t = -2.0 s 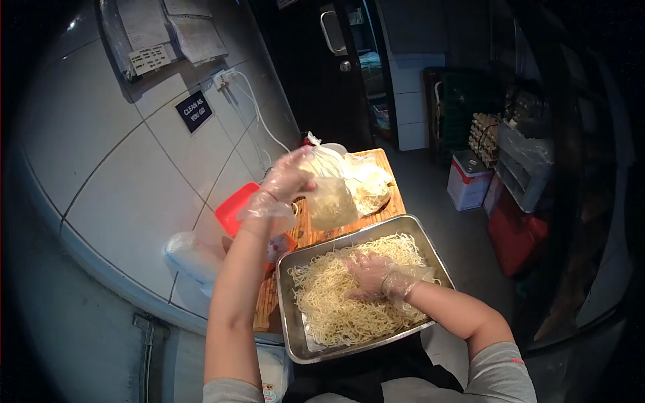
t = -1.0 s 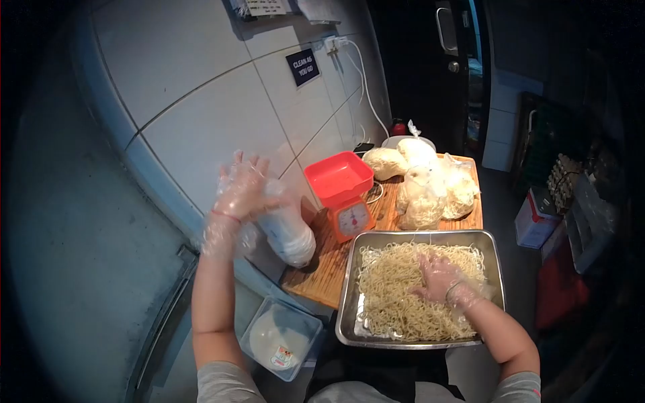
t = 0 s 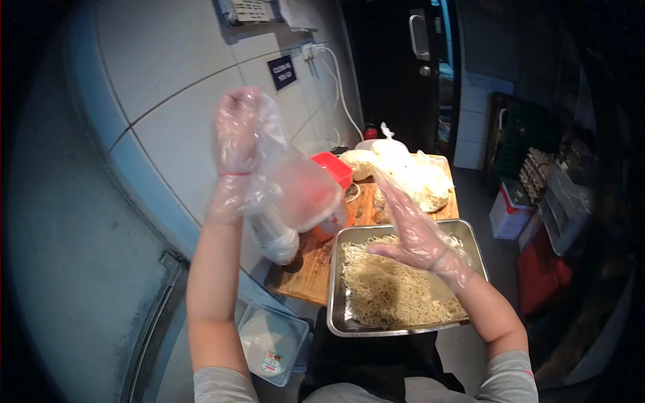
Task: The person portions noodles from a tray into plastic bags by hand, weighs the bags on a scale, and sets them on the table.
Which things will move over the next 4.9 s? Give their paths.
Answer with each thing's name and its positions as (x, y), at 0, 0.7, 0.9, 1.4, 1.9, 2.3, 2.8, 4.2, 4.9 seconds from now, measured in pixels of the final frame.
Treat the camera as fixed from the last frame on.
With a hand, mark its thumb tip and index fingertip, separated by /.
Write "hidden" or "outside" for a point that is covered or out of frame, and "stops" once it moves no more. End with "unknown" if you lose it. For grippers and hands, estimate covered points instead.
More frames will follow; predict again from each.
clear plastic bag of noodles: (292, 179) (349, 210) (355, 220) (350, 217) (354, 220) (368, 207) (398, 229) (380, 245) (365, 243)
handful of yellow noodles: hidden hidden hidden (384, 231) (402, 253) (399, 256) (411, 257) (382, 252) hidden
left hand: (248, 91)/(250, 90) (339, 232)/(340, 219) (346, 246)/(341, 234) (347, 244)/(339, 232) (347, 245)/(342, 232) (355, 217)/(353, 194) (392, 248)/(405, 218) (385, 261)/(384, 238) (374, 249)/(375, 232)
right hand: (366, 246)/(381, 178) (373, 245)/(376, 220) (368, 286)/(369, 246) (393, 231)/(387, 213) (405, 261)/(403, 240) (402, 267)/(396, 247) (410, 244)/(401, 238) (386, 261)/(398, 259) (444, 180)/(441, 198)

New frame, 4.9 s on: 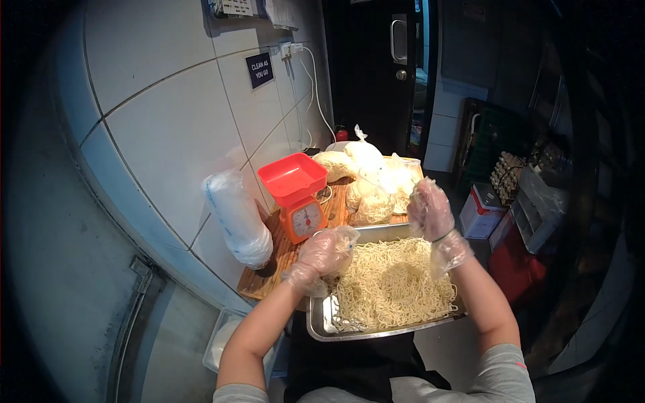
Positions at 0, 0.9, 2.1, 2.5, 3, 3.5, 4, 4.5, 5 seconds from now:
clear plastic bag of noodles: (342, 246) (295, 152) (302, 159) (303, 155) (361, 169) (359, 193) (350, 195) (344, 198) (344, 198)
left hand: (352, 252)/(352, 234) (291, 120)/(277, 106) (287, 134)/(281, 124) (305, 126)/(301, 117) (346, 146)/(357, 130) (372, 192)/(360, 159) (380, 203)/(356, 172) (322, 280)/(316, 252) (313, 280)/(313, 253)
right hand: (423, 182)/(420, 200) (377, 265)/(384, 258) (379, 265)/(384, 257) (380, 265)/(385, 256) (378, 265)/(385, 257) (378, 265)/(383, 254) (376, 265)/(382, 255) (391, 253)/(397, 244) (398, 306)/(387, 265)

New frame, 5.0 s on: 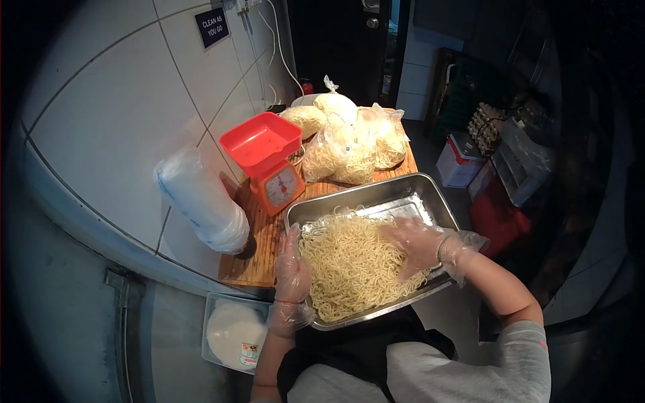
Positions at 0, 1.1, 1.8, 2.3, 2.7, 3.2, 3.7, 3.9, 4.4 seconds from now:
handful of yellow noodles: hidden hidden hidden (319, 217) (357, 190) hidden hidden hidden hidden
left hand: (300, 257)/(296, 227) (303, 257)/(303, 236) (287, 254)/(288, 231) (291, 250)/(283, 230) (287, 254)/(286, 231) stops
right hand: (397, 276)/(380, 232) (361, 277)/(334, 257) (361, 256)/(329, 232) (329, 218)/(309, 201) (362, 160)/(345, 148) (380, 203)/(372, 189) (368, 231)/(373, 209) (376, 284)/(372, 245) (379, 210)/(382, 199)

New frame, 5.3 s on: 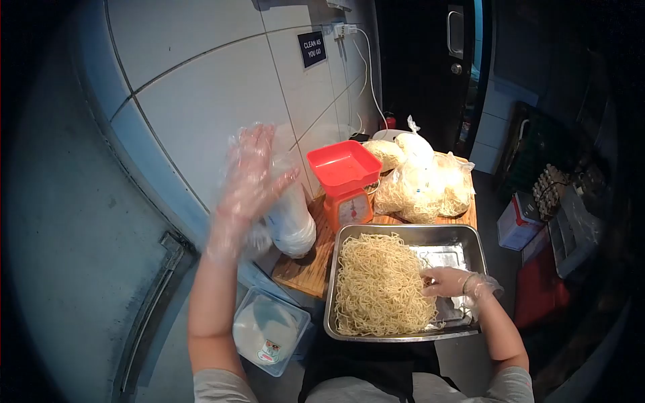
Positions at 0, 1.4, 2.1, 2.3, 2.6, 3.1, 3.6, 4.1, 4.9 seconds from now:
clear plastic bag of noodles: hidden (370, 210) (361, 230) (360, 230) (361, 230) (380, 230) (423, 232) (423, 239) (416, 239)
handful of yellow noodles: hidden hidden (467, 235) (461, 241) (463, 241) (466, 242) (441, 280) (426, 260) (418, 246)
left hand: (275, 157)/(271, 134) (355, 232)/(357, 205) (350, 254)/(347, 230) (346, 254)/(343, 231) (347, 255)/(344, 230) (363, 240)/(370, 218) (426, 257)/(443, 236) (427, 254)/(437, 228) (413, 246)/(422, 218)
right hand: (423, 293)/(422, 279) (387, 267)/(392, 199) (475, 221)/(468, 206) (466, 229)/(460, 217) (421, 299)/(410, 255) (466, 242)/(461, 220) (437, 260)/(429, 257) (428, 240)/(415, 237) (422, 260)/(432, 225)

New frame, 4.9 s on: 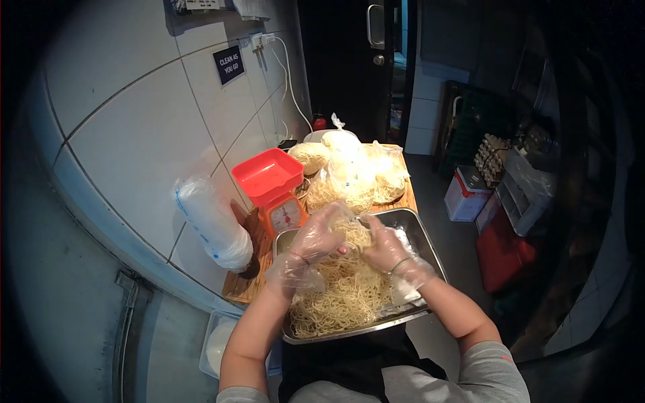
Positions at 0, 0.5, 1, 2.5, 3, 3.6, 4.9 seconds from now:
clear plastic bag of noodles: (348, 232) (361, 240) (359, 236) (348, 232) (353, 234) (273, 137) (270, 153)
left hand: (343, 238)/(349, 209) (363, 256)/(364, 227) (362, 257)/(359, 225) (337, 219)/(331, 211) (341, 226)/(353, 212) (258, 104)/(261, 86) (263, 143)/(257, 122)
right hand: (360, 250)/(363, 215) (375, 257)/(370, 222) (370, 255)/(363, 214) (362, 279)/(360, 278) (381, 267)/(374, 247) (377, 263)/(371, 242) (377, 275)/(366, 266)

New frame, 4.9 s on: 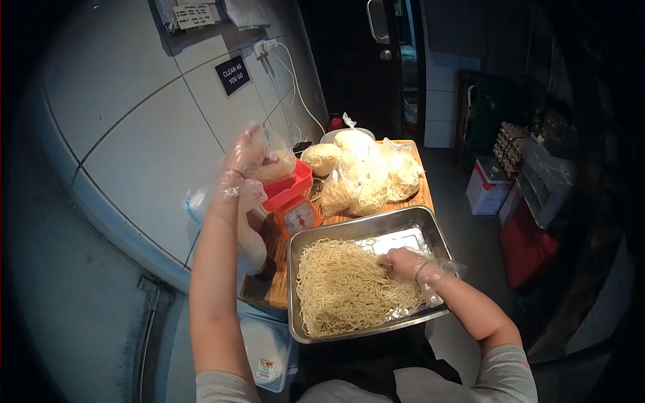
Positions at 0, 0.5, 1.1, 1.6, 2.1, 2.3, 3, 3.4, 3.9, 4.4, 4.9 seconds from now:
clear plastic bag of noodles: (276, 159) (349, 227) (358, 243) (357, 241) (367, 244) (371, 243) (304, 160) (277, 167) (278, 180) (278, 180) (271, 149)
steel noodle tray: (369, 274) (369, 274) (369, 274) (369, 274) (369, 274) (369, 274) (369, 274) (369, 274) (370, 277) (370, 288) (363, 286)
left hand: (267, 150)/(261, 129) (340, 204)/(338, 176) (340, 239)/(347, 206) (332, 238)/(338, 205) (372, 236)/(374, 219) (358, 236)/(358, 224) (276, 125)/(276, 100) (271, 156)/(261, 130) (286, 252)/(278, 229) (295, 299)/(286, 275) (292, 300)/(283, 276)
right hand: (390, 275)/(380, 266) (408, 212)/(401, 201) (372, 209)/(368, 194) (384, 243)/(385, 238) (363, 229)/(355, 219) (388, 209)/(380, 222) (394, 264)/(399, 255) (396, 267)/(400, 259) (392, 217)/(395, 210) (330, 211)/(333, 184) (271, 110)/(272, 107)

